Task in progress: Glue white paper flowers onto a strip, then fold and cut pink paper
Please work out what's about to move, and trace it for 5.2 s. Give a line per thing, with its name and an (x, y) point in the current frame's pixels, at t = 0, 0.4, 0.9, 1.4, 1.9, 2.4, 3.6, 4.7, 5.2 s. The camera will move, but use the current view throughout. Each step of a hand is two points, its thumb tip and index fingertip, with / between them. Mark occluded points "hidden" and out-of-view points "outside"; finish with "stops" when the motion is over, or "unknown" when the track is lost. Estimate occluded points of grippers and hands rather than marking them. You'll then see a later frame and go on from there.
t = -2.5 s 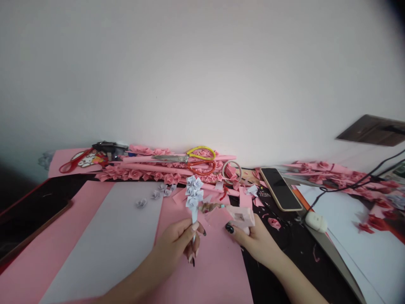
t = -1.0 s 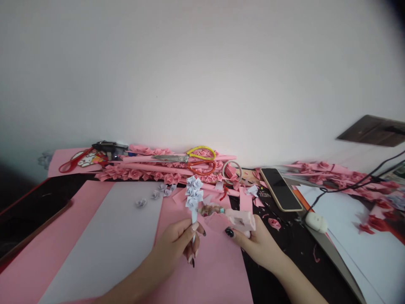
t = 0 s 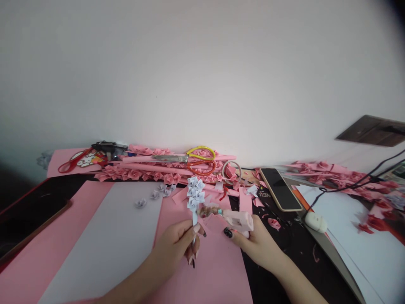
right hand: (227, 230)/(220, 227) (227, 229)/(221, 226) (227, 230)/(223, 231) (228, 229)/(224, 229) (228, 227)/(222, 224) (227, 230)/(223, 230) (229, 226)/(221, 221) (227, 230)/(221, 230) (228, 229)/(226, 232)

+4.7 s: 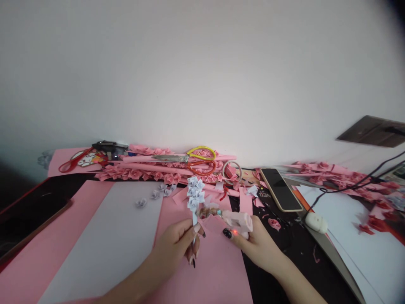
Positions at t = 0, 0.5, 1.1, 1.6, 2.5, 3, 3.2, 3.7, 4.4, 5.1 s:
white paper flower cluster on a stem: (196, 198) (194, 198) (195, 198) (195, 198) (197, 199) (194, 198) (193, 198) (194, 197) (155, 184) (140, 181)
pink hot glue gun: (235, 220) (236, 218) (238, 217) (238, 216) (236, 219) (236, 218) (246, 207) (241, 197) (243, 205) (243, 205)
left hand: (201, 225)/(203, 238) (201, 224)/(202, 237) (199, 225)/(202, 238) (200, 226)/(201, 238) (201, 224)/(201, 239) (201, 224)/(201, 238) (201, 223)/(202, 236) (201, 223)/(201, 240) (174, 206)/(179, 216) (163, 199)/(168, 209)
right hand: (227, 231)/(221, 230) (228, 229)/(226, 232) (230, 230)/(225, 231) (229, 229)/(224, 228) (228, 233)/(226, 235) (230, 230)/(224, 228) (242, 216)/(236, 210) (246, 210)/(245, 193) (195, 208)/(188, 204) (169, 181)/(166, 183)

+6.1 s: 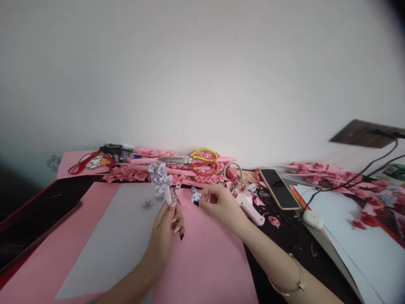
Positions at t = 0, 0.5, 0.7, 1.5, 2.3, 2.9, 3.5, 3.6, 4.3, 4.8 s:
white paper flower cluster on a stem: (163, 182) (191, 187) (191, 187) (192, 187) (192, 188) (197, 190) (207, 199) (209, 199) (211, 201) (213, 202)
small white paper flower: (196, 198) (205, 223) (205, 222) (206, 221) (203, 222) (203, 225) (211, 217) stops
left hand: (179, 202)/(177, 214) (204, 219)/(195, 226) (202, 219)/(197, 223) (206, 221)/(206, 219) (203, 218)/(200, 224) (203, 219)/(199, 228) (208, 225)/(206, 240) (209, 227)/(205, 241) (207, 223)/(212, 230) (209, 227)/(214, 230)
right hand: (202, 201)/(201, 201) (209, 228)/(215, 235) (210, 227)/(215, 234) (215, 227)/(210, 223) (215, 228)/(208, 224) (215, 229)/(208, 228) (222, 221)/(216, 219) (222, 222)/(216, 220) (222, 219)/(213, 217) (223, 219)/(214, 218)

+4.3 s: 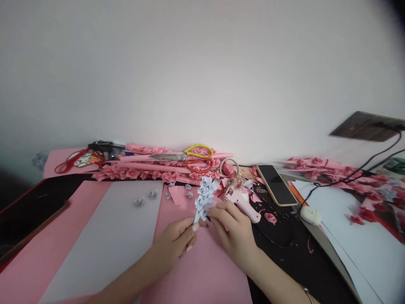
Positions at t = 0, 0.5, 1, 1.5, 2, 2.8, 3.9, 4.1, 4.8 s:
left hand: (200, 222)/(206, 229) (201, 225)/(207, 228) (202, 224)/(206, 231) (202, 228)/(204, 242) (204, 229)/(204, 244) (204, 231)/(203, 248) (207, 230)/(204, 244) (206, 230)/(202, 243) (204, 240)/(207, 245)
right hand: (215, 218)/(205, 215) (217, 217)/(206, 216) (216, 219)/(210, 215) (214, 221)/(207, 217) (214, 222)/(206, 218) (214, 220)/(207, 218) (214, 220)/(207, 218) (215, 220)/(207, 217) (210, 228)/(203, 220)

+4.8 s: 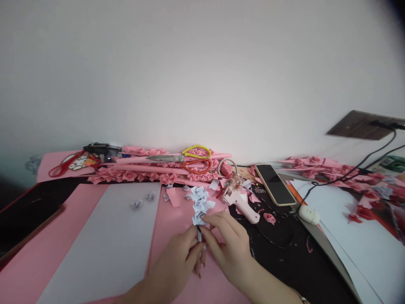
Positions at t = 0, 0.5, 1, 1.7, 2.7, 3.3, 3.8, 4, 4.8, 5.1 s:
white paper flower cluster on a stem: (199, 206) (201, 207) (202, 207) (191, 205) (197, 208) (193, 204) (194, 197) (186, 192) (177, 188) (181, 189)
small white paper flower: (199, 219) (200, 218) (200, 216) (195, 213) (200, 216) (197, 212) (198, 205) hidden hidden hidden
left hand: (203, 242)/(205, 247) (204, 243)/(206, 248) (205, 244)/(207, 249) (204, 234)/(205, 237) (209, 242)/(209, 246) (207, 232)/(207, 236) (197, 224)/(204, 224) (192, 218)/(197, 222) (198, 224)/(190, 217) (195, 224)/(186, 220)
right hand: (208, 230)/(201, 222) (208, 227)/(202, 225) (208, 226)/(204, 226) (211, 224)/(206, 213) (210, 222)/(204, 219) (213, 222)/(206, 213) (221, 215)/(215, 216) (226, 211)/(216, 211) (228, 215)/(204, 203) (223, 224)/(203, 209)

